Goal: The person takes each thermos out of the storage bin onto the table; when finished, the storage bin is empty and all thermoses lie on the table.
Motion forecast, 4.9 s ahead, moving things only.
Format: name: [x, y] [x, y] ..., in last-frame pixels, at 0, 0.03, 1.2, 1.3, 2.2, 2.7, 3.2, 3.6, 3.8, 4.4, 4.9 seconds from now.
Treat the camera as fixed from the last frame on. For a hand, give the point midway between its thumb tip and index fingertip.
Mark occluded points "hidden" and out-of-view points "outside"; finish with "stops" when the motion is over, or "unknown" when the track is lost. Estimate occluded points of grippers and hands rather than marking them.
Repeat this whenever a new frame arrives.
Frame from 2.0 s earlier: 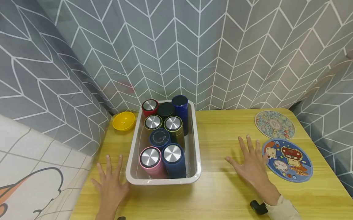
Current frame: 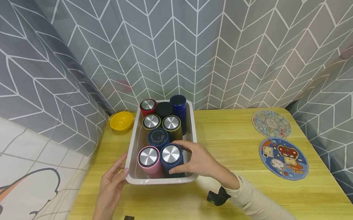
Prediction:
navy thermos with silver top: [173, 161] [173, 161] [194, 142] [201, 140] [242, 115] [248, 113] stops
right hand: [168, 159] [169, 159] [200, 139] [209, 136] [247, 105] [252, 101] [256, 99] [255, 97] [257, 97] [248, 92] [211, 106]

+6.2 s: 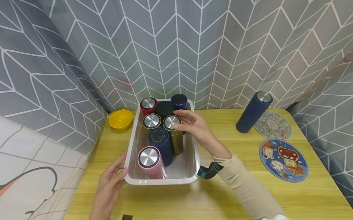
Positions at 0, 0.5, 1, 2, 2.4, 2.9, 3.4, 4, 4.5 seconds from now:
gold thermos with silver top: [174, 134] [174, 134] [174, 135] [177, 135] [178, 133] [185, 125] [202, 116] [221, 113] [228, 116]
right hand: [173, 119] [172, 124] [172, 126] [173, 128] [175, 123] [185, 115] [207, 102] [230, 96] [232, 101]

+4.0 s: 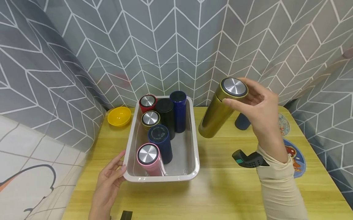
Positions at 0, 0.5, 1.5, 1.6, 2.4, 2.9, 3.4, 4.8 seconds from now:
gold thermos with silver top: [221, 109] [230, 113] [234, 114] [234, 113] [234, 112] [233, 107] stops
right hand: [229, 92] [231, 97] [239, 101] [239, 100] [238, 98] [241, 94] [225, 87] [177, 97]

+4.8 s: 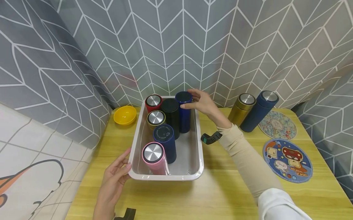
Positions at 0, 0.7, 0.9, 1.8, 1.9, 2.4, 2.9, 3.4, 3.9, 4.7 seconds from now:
glossy royal blue thermos: [184, 112] [184, 112] [184, 112] [186, 109] [186, 108] [188, 98] [197, 90] [214, 98] [225, 103] [220, 112]
right hand: [183, 98] [181, 99] [181, 99] [183, 95] [183, 94] [188, 83] [200, 75] [222, 80] [230, 87] [223, 100]

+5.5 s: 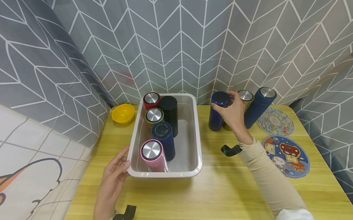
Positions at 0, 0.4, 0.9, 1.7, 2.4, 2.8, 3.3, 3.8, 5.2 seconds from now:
right hand: [219, 98] [219, 98] [219, 98] [220, 96] [209, 100] [190, 119] [180, 132] [169, 131] [161, 135]

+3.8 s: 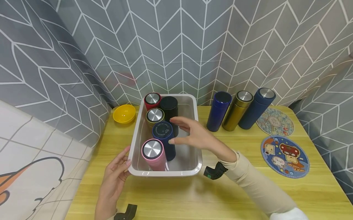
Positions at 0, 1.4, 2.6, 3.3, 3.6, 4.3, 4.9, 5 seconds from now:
navy thermos with dark printed top: [165, 140] [167, 141] [174, 136] [189, 128] [199, 126] [235, 124] [250, 124] [252, 123]
right hand: [169, 130] [162, 135] [171, 130] [191, 118] [204, 116] [247, 109] [258, 110] [260, 110]

